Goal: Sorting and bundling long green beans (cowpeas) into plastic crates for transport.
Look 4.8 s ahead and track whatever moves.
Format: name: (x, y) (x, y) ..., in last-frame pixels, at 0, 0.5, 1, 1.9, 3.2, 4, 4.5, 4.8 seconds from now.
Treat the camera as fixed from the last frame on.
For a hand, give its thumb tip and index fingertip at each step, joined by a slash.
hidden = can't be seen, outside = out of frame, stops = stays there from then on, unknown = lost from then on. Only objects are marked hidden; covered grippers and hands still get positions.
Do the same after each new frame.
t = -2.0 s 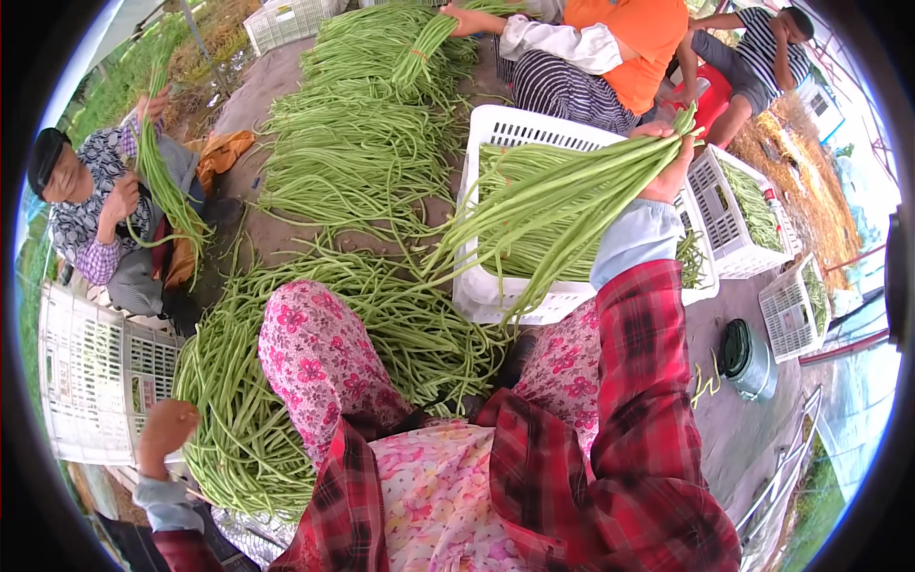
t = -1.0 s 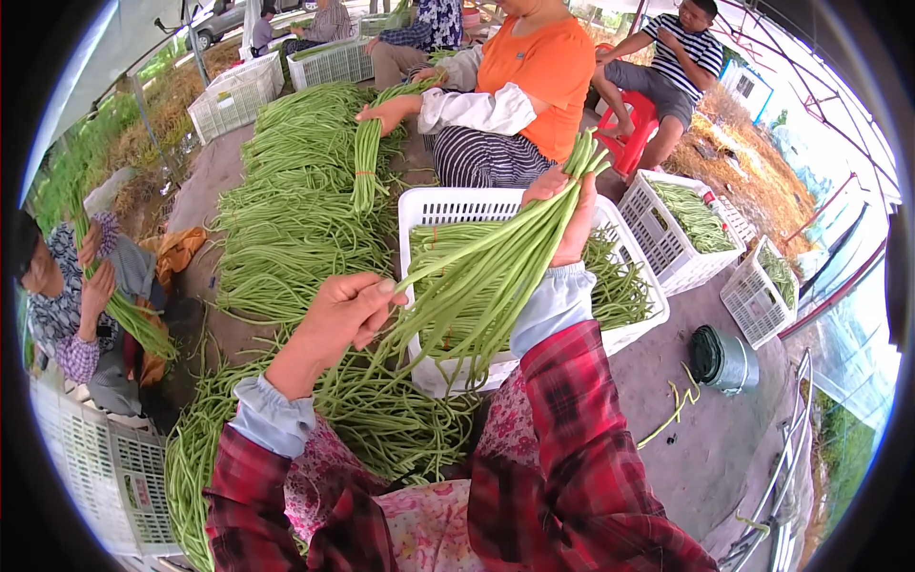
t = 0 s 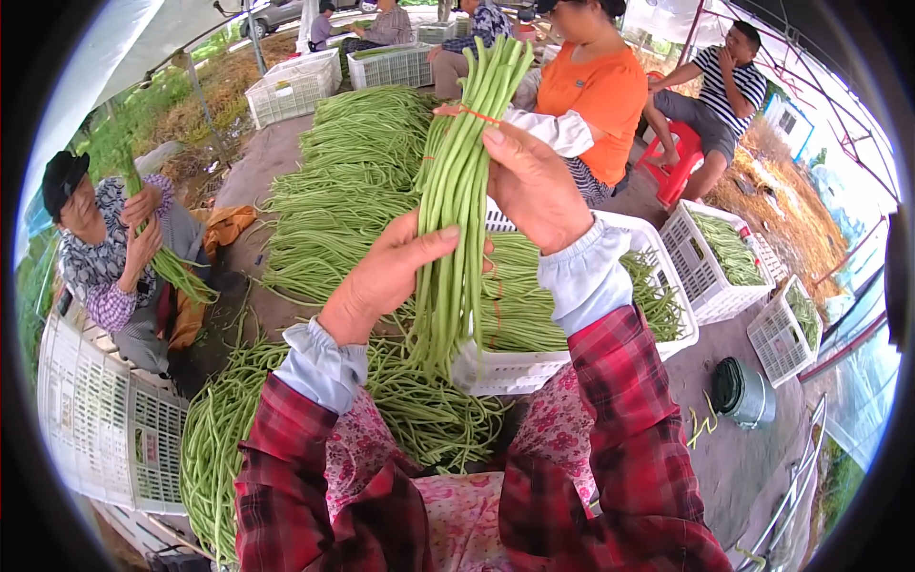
bundle of long green beans with red band: (457, 200) (466, 222) (521, 231) (566, 274) (579, 263) (578, 257) (556, 270) (549, 282)
single long green bean: hidden hidden hidden hidden hidden hidden (386, 293) (223, 344)
left hand: (457, 230)/(476, 217) (449, 255)/(468, 243) (457, 296)/(469, 272) (500, 328)/(494, 323) (520, 316)/(518, 318) (539, 312)/(535, 316) (296, 318)/(300, 324) (193, 400)/(197, 409)
right hand: (494, 125)/(467, 119) (504, 125)/(465, 129) (596, 134)/(568, 134) (640, 213)/(621, 206) (654, 226)/(618, 212) (643, 224)/(603, 209) (647, 226)/(619, 213) (648, 224)/(623, 208)

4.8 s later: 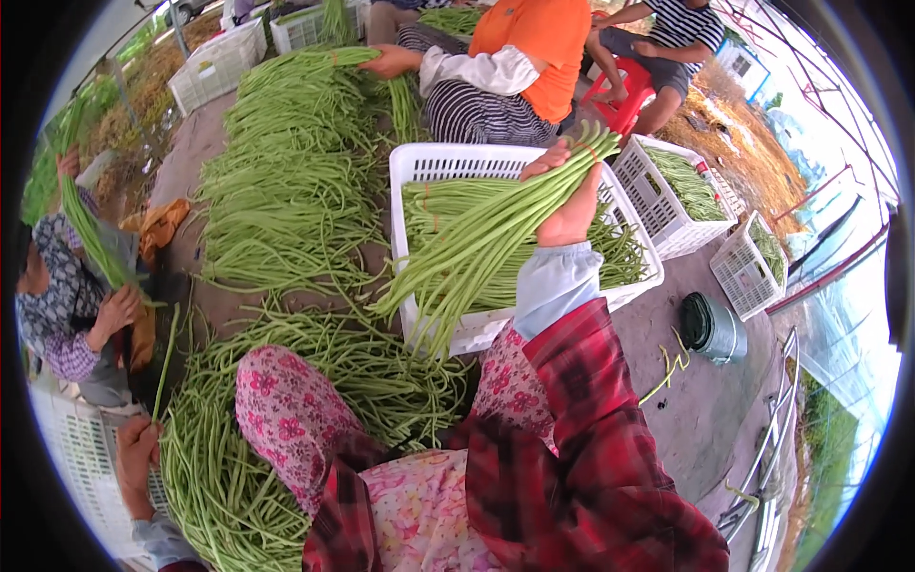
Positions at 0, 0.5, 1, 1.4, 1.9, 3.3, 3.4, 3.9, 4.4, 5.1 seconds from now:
bundle of long green beans with red band: (493, 232) (505, 233) (516, 216) (486, 169) (469, 191) (523, 237) (523, 241) (536, 241) (530, 242) (517, 254)
left hand: (154, 428)/(160, 437) (217, 371)/(207, 356) (517, 282)/(507, 243) (466, 261)/(443, 228) (427, 320)/(428, 268) (417, 322)/(400, 289) (419, 324)/(403, 285) (427, 296)/(424, 286) (401, 306)/(399, 300) (399, 369)/(391, 361)
right hand: (601, 160)/(571, 143) (617, 155)/(590, 135) (619, 118)/(560, 96) (496, 139)/(478, 118) (563, 69)/(541, 43) (639, 180)/(635, 179) (636, 188)/(633, 188) (637, 193)/(633, 190) (629, 188)/(627, 186) (625, 187)/(617, 191)

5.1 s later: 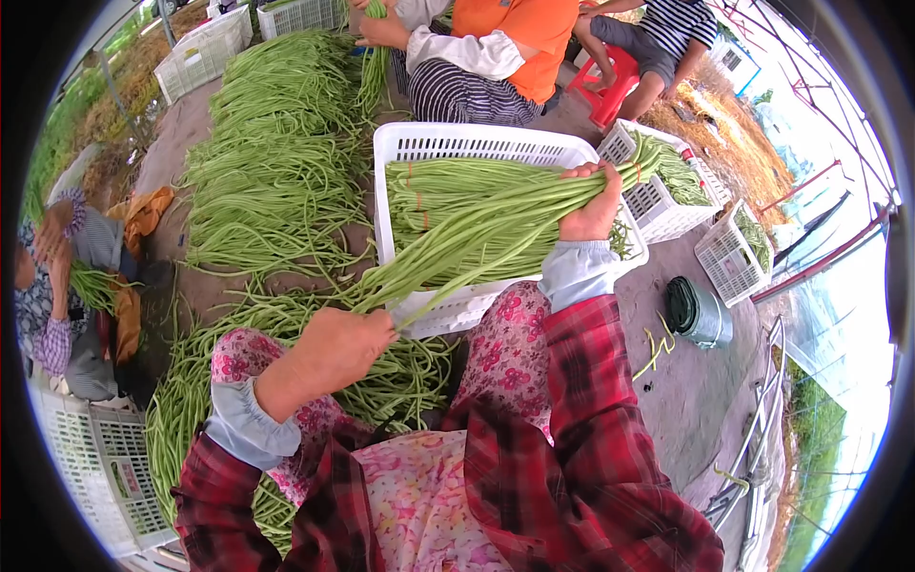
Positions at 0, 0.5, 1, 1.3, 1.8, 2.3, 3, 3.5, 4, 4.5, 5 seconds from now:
bundle of long green beans with red band: (500, 226) (483, 236) (493, 211) (488, 236) (534, 248) (538, 237) (325, 181) (318, 190) (278, 156) (316, 74) (464, 140)
left hand: (383, 344)/(374, 335) (429, 403)/(427, 391) (375, 341)/(375, 341) (374, 331)/(368, 337) (363, 387)/(362, 386) (377, 301)/(371, 289) (358, 57)/(378, 56) outside outside outside (326, 81)/(342, 85)
right hand: (609, 163)/(601, 167) (609, 163)/(603, 173) (588, 154)/(585, 151) (617, 159)/(609, 167) (654, 197)/(650, 195) (657, 184)/(651, 180) (292, 270)/(295, 188) (384, 382)/(323, 350) (385, 402)/(345, 377) (461, 184)/(454, 150) (581, 175)/(581, 151)

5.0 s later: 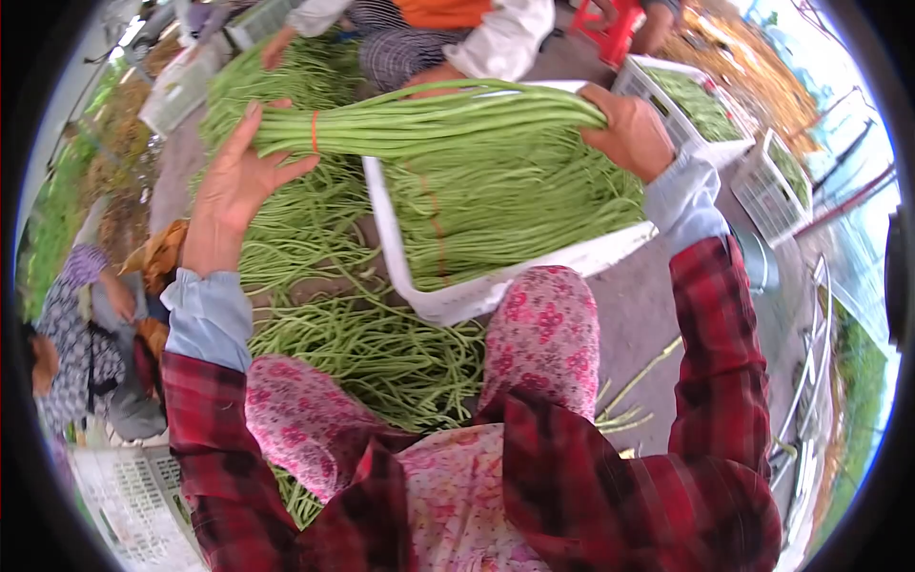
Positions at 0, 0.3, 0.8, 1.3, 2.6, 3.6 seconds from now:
bundle of long green beans with red band: (436, 122) (504, 146) (508, 187) (516, 219) hidden hidden
thick bundle of long green beans with red band: hidden hidden hidden hidden (261, 264) (291, 262)
left hand: (260, 107)/(284, 101) (382, 145)/(392, 134) (424, 186)/(424, 181) (430, 229)/(432, 222) (310, 299)/(307, 299) (231, 291)/(227, 277)
right hand: (589, 131)/(584, 103) (624, 152)/(616, 125) (612, 178)/(600, 151) (619, 194)/(603, 167) (414, 220)/(407, 209) (384, 232)/(380, 231)

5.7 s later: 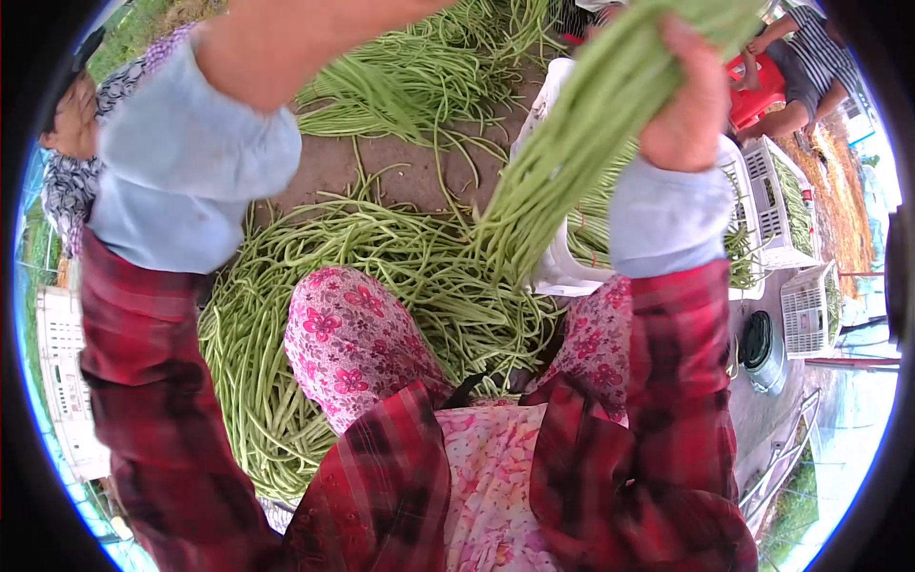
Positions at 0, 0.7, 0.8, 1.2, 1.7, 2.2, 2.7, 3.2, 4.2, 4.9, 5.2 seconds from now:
thick bundle of long green beans with red band: (593, 122) (655, 178) (653, 177) (636, 166) (636, 136) (617, 107) (597, 92) (592, 102) (605, 104) (599, 93) (615, 121)
single long green bean: hidden (428, 167) (431, 170) (419, 135) (259, 59) (275, 48) outside (443, 24) hidden hidden hidden
right hand: (686, 32)/(661, 1) (751, 78)/(705, 28) (744, 69)/(698, 24) (735, 56)/(684, 13) (728, 67)/(670, 13) (671, 63)/(632, 24) (629, 67)/(590, 28) (633, 65)/(593, 26) (650, 97)/(582, 28) (628, 71)/(560, 44) (691, 66)/(630, 23)

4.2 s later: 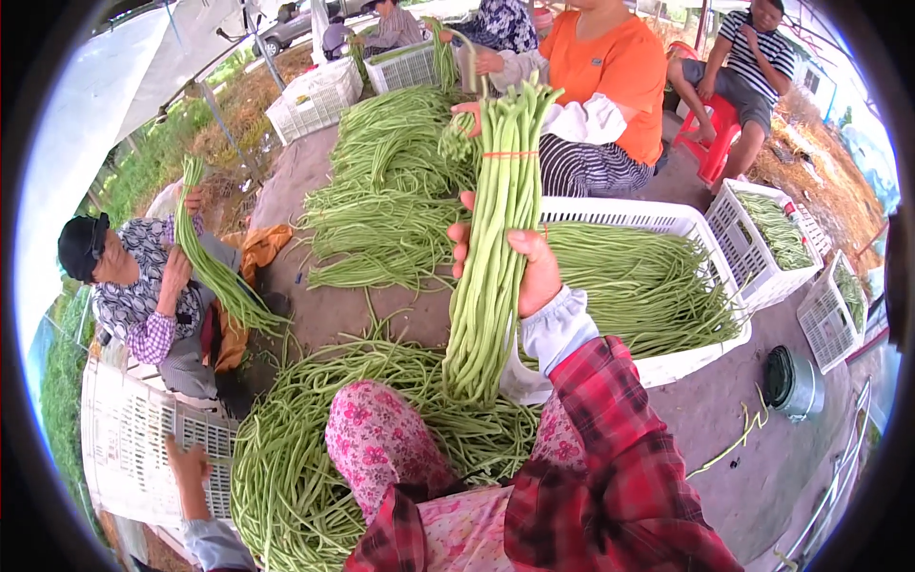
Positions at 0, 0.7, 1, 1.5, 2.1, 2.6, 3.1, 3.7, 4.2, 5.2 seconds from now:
thick bundle of long green beans with red band: (493, 250) (485, 245) (505, 259) (518, 250) (540, 263) (537, 245) (553, 263) (536, 250) (542, 263) (550, 250)
few loose long green beans: hidden hidden hidden hidden (391, 263) (526, 290) (376, 322) (490, 279) (488, 347) (509, 330)
left hand: (195, 444)/(175, 427) (499, 304)/(462, 243) (505, 313)/(474, 238) (513, 259)/(483, 256) (401, 260)/(415, 269) (523, 285)/(504, 274) (411, 301)/(417, 307) (505, 276)/(485, 262) (457, 367)/(447, 369) (511, 358)/(511, 345)
right hand: (512, 237)/(469, 199) (496, 224)/(455, 218) (543, 195)/(502, 179) (543, 196)/(509, 192) (603, 186)/(563, 173) (578, 188)/(537, 175) (628, 187)/(598, 175) (583, 190)/(538, 181) (619, 191)/(594, 185) (615, 188)/(576, 180)

